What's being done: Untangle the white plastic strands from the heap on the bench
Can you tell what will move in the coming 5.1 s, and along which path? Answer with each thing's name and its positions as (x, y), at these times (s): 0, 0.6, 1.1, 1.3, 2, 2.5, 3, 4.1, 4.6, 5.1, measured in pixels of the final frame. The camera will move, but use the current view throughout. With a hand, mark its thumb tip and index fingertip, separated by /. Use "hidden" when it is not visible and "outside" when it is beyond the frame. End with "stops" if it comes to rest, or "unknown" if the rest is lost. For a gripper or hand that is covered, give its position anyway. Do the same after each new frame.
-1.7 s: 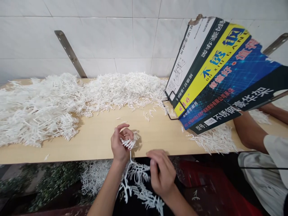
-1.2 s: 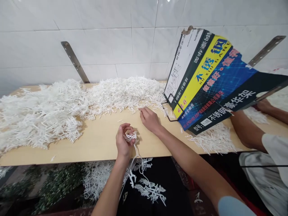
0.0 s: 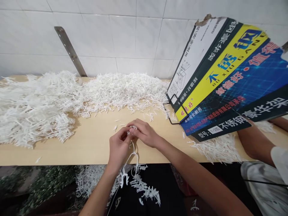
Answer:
white branched plastic sprig: (135, 161) (135, 159) (134, 156) (134, 160) (131, 161) (133, 161) (133, 164) (131, 168) (132, 164) (130, 164)
left hand: (135, 131)/(134, 131) (134, 131)/(136, 130) (135, 131)/(133, 127) (135, 133)/(133, 128) (136, 129)/(136, 130) (137, 131)/(137, 134) (136, 134)/(132, 142) (128, 130)/(127, 139) (129, 125)/(135, 131) unknown
right hand: (131, 128)/(128, 126) (131, 124)/(133, 127) (129, 126)/(131, 130) (131, 127)/(134, 132) (140, 116)/(141, 126) (136, 124)/(133, 130) (134, 130)/(136, 131) (142, 115)/(142, 119) (143, 116)/(141, 119) (129, 131)/(125, 131)

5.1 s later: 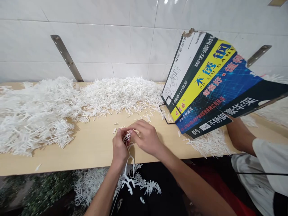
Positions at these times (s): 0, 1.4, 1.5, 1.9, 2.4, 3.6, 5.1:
right hand: (129, 133)/(125, 133) (143, 121)/(143, 119) (139, 123)/(137, 121) (147, 117)/(146, 123) (132, 132)/(134, 134) (143, 119)/(141, 119) (133, 138)/(138, 141)

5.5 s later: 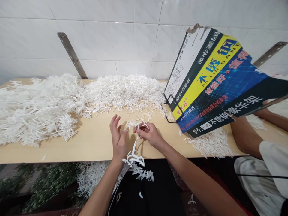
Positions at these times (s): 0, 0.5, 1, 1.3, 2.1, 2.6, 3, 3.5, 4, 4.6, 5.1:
white branched plastic sprig: (135, 154) (135, 153) (129, 155) (131, 158) (131, 162) (131, 160) (129, 159) (129, 162) (135, 162) (131, 164) (134, 161)
left hand: (126, 129)/(124, 118) (135, 128)/(134, 121) (133, 128)/(131, 130) (138, 130)/(134, 136) (136, 130)/(130, 138) (139, 130)/(132, 137) (135, 128)/(130, 135) (134, 130)/(130, 136) (139, 131)/(136, 137) (138, 132)/(134, 140) (141, 133)/(138, 140)
right hand: (136, 131)/(136, 132) (133, 136)/(135, 136) (137, 131)/(136, 124) (138, 123)/(139, 127) (146, 116)/(144, 118) (140, 122)/(140, 125) (140, 120)/(139, 117) (147, 117)/(144, 117) (139, 124)/(140, 128) (148, 116)/(147, 113) (145, 118)/(145, 125)

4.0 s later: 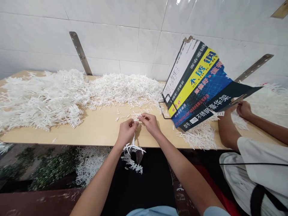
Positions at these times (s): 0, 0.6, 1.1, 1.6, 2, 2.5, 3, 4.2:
left hand: (138, 123)/(136, 128) (138, 123)/(133, 130) (139, 124)/(137, 130) (138, 123)/(135, 130) (138, 124)/(134, 130) (141, 124)/(140, 130) (138, 124)/(140, 126) (138, 126)/(141, 123)
right hand: (138, 117)/(139, 120) (147, 111)/(146, 109) (144, 112)/(143, 119) (141, 113)/(138, 116) (148, 109)/(144, 110) (147, 112)/(146, 118) (140, 114)/(137, 119) (138, 116)/(139, 122)

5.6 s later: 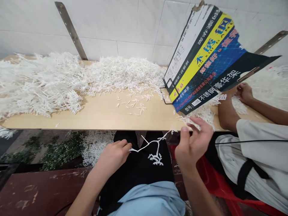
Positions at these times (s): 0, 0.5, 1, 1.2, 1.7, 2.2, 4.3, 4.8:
white branched plastic sprig: (158, 142) (140, 144) (152, 144) (157, 144) (146, 141) (141, 146) hidden (124, 119)
left hand: (126, 148)/(129, 150) (122, 153)/(125, 145) (128, 150)/(131, 153) (127, 148)/(129, 149) (134, 150)/(137, 147) unknown
right hand: (180, 128)/(183, 121) (145, 138)/(139, 135) (159, 138)/(153, 140) (163, 139)/(157, 139) (153, 137)/(148, 138) (146, 138)/(144, 145) (147, 98)/(142, 99) (136, 107)/(134, 107)

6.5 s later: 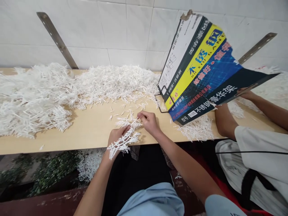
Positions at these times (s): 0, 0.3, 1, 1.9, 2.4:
white branched plastic sprig: (125, 137) (124, 139) (122, 142) (122, 140) (119, 140)
right hand: (137, 113)/(137, 120) (146, 107)/(142, 110) (146, 108)/(144, 115) (140, 113)/(142, 119) (134, 116)/(131, 113)

